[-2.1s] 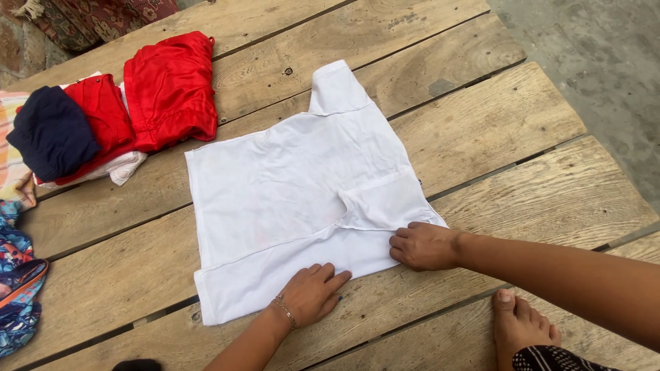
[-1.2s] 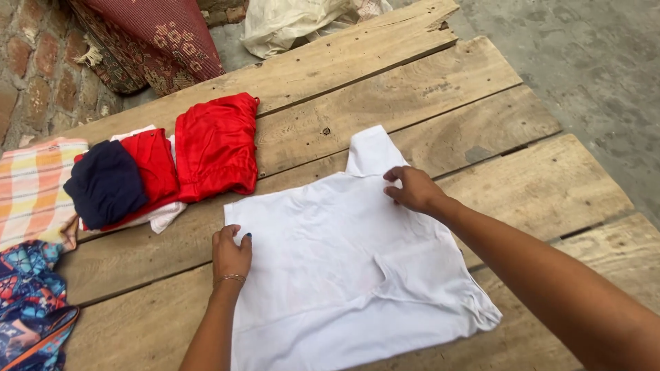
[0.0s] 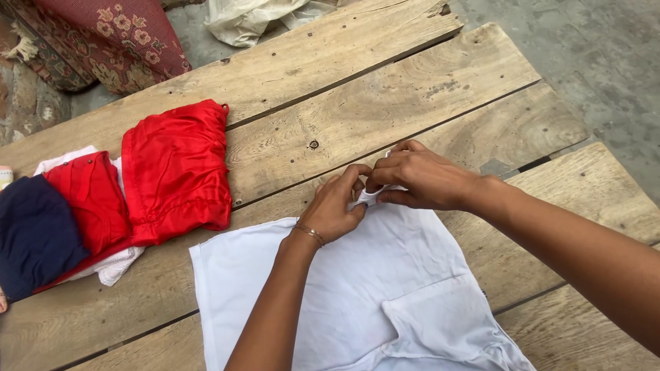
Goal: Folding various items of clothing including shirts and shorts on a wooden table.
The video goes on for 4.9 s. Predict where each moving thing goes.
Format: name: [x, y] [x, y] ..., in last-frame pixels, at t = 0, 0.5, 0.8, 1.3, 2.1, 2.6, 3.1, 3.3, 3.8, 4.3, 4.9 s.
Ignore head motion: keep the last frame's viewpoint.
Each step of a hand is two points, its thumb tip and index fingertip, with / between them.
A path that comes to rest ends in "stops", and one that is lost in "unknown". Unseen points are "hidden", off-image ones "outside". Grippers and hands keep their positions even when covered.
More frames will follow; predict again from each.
white T-shirt with panda print: [345, 297] [350, 309] [354, 312] [354, 300] [356, 277] [354, 281] [352, 282] [346, 285] [345, 291] [351, 312] [360, 366]
left hand: [360, 211]/[369, 177] [355, 227]/[352, 212] [347, 215]/[345, 207] [336, 198]/[334, 190] [372, 159]/[363, 131] [395, 146]/[384, 142] [361, 200]/[358, 191] [348, 206]/[340, 189] [299, 236]/[288, 206] [235, 272]/[235, 262] outside/[242, 369]
right hand: [380, 205]/[372, 194] [423, 210]/[419, 199] [435, 198]/[414, 191] [421, 185]/[436, 172] [408, 161]/[396, 130] [409, 190]/[411, 190] [414, 187]/[400, 176] [409, 203]/[402, 181] [377, 197]/[363, 167] [384, 212]/[374, 190] [461, 327]/[430, 309]

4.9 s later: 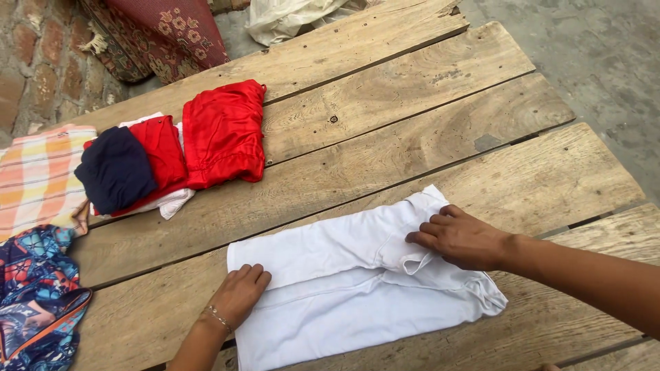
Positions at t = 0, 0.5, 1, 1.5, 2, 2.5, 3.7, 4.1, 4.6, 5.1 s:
white T-shirt with panda print: [356, 278] [358, 280] [356, 269] [356, 276] [359, 267] [369, 282] [364, 272] [361, 275] [354, 254] [347, 270]
left hand: [253, 290]/[264, 281] [265, 252]/[262, 230] [266, 260]/[252, 232] [306, 233]/[300, 206] [362, 240]/[353, 209] [386, 271]/[381, 227] [378, 226]/[379, 229] [371, 243]/[366, 235] [387, 274]/[375, 269] [397, 278]/[395, 265]
right hand: [436, 247]/[413, 235] [406, 186]/[415, 183] [426, 176]/[436, 189] [405, 187]/[421, 182] [421, 176]/[439, 189] [447, 189]/[437, 178] [433, 211]/[438, 209] [443, 220]/[442, 218] [450, 258]/[463, 251] [454, 254]/[453, 249]

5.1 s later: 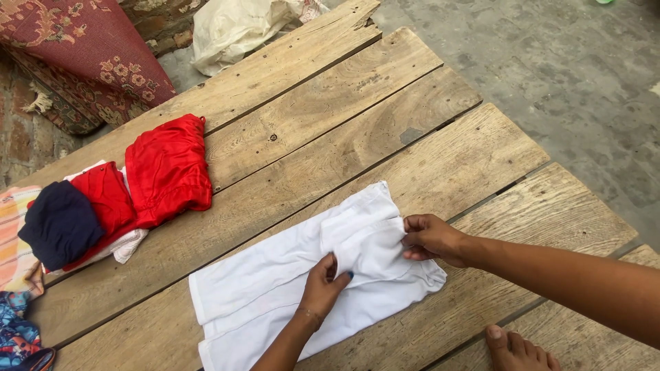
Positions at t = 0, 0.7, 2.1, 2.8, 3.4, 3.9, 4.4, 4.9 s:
white T-shirt with panda print: [304, 276] [300, 281] [303, 277] [311, 278] [305, 276] [310, 274] [309, 263] [314, 270]
left hand: [352, 275]/[350, 263] [328, 287]/[335, 276] [280, 363]/[290, 349] [300, 302]/[298, 293] [288, 294]/[285, 292] [276, 301]/[274, 289] [243, 314]/[248, 301] [222, 335]/[219, 328]
right hand: [401, 242]/[401, 238] [397, 238]/[390, 240] [425, 270]/[417, 264] [324, 277]/[321, 268] [326, 272]/[324, 262] [333, 262]/[323, 254] [335, 281]/[321, 277] [350, 300]/[315, 285]

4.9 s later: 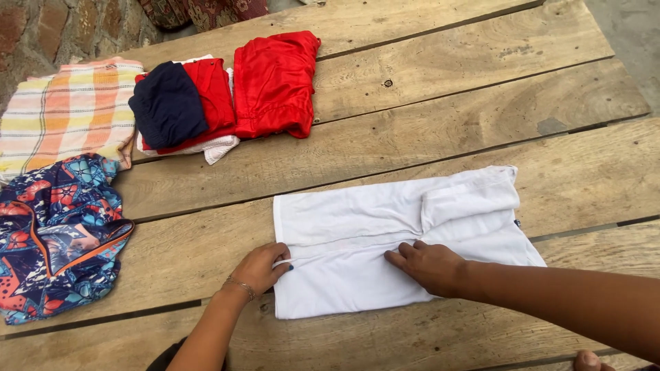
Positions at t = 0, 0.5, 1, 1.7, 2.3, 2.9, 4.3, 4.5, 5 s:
white T-shirt with panda print: [395, 237] [393, 213] [391, 210] [382, 221] [389, 218] [416, 223] [405, 218] [400, 216] [401, 227]
left hand: [288, 267]/[285, 260] [289, 256]/[288, 251] [288, 254]/[287, 249] [278, 204]/[260, 188] [304, 197]/[290, 175] [365, 192]/[354, 173] [343, 175]/[338, 166] [348, 226]/[347, 194] [325, 213]/[312, 203]
right hand: [425, 277]/[390, 251] [376, 244]/[373, 230] [367, 237]/[374, 229] [285, 306]/[298, 268] [293, 278]/[293, 260] [383, 268]/[403, 256] [366, 247]/[380, 234] [364, 246]/[375, 235] [325, 307]/[337, 270]

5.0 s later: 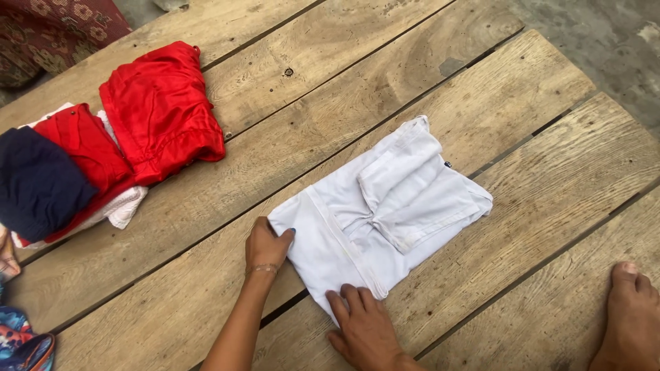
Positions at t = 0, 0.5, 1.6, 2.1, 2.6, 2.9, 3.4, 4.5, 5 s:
white T-shirt with panda print: [376, 218] [347, 234] [365, 224] [368, 234] [390, 245] [361, 155] [358, 214] [351, 216] [353, 223]
left hand: [292, 232]/[273, 227] [277, 211]/[261, 198] [375, 269]/[346, 216] [314, 221]/[297, 216] [331, 214]/[325, 208] [296, 175]/[295, 155] [284, 286]/[287, 261] [349, 283]/[340, 288] [320, 256]/[318, 256]
right hand: [331, 336]/[329, 291] [349, 320]/[342, 300] [375, 238]/[381, 194] [440, 234]/[434, 192] [382, 200]/[373, 193] [404, 166]/[383, 133] [439, 262]/[412, 250] [416, 197]/[409, 184] [385, 196]/[379, 188]

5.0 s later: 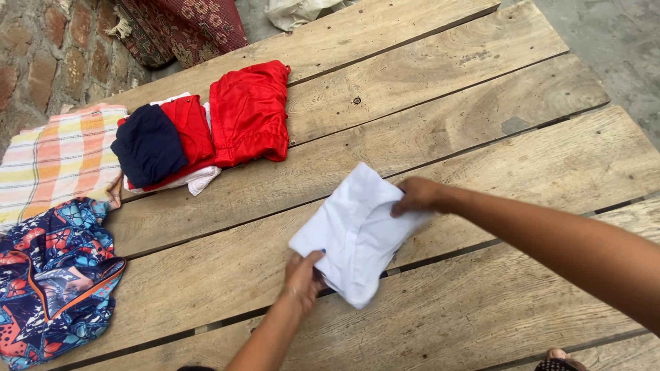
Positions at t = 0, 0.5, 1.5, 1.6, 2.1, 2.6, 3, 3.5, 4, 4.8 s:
white T-shirt with panda print: [358, 232] [361, 253] [350, 254] [351, 254] [347, 255] [349, 255] [349, 255] [359, 262] [367, 259] [361, 249]
left hand: [321, 252]/[322, 252] [418, 358]/[425, 351] [418, 242]/[413, 239] [413, 235]/[410, 234] [402, 231]/[398, 220] [405, 232]/[397, 218] [407, 228]/[400, 216] [358, 216]/[357, 207] [329, 205]/[319, 200] [341, 206]/[335, 207]
right hand: [391, 216]/[392, 208] [381, 204]/[365, 185] [422, 228]/[416, 218] [425, 235]/[415, 220] [426, 226]/[421, 216] [423, 232]/[413, 220] [427, 232]/[417, 221] [416, 217]/[417, 214] [360, 226]/[342, 209] [365, 210]/[349, 187]

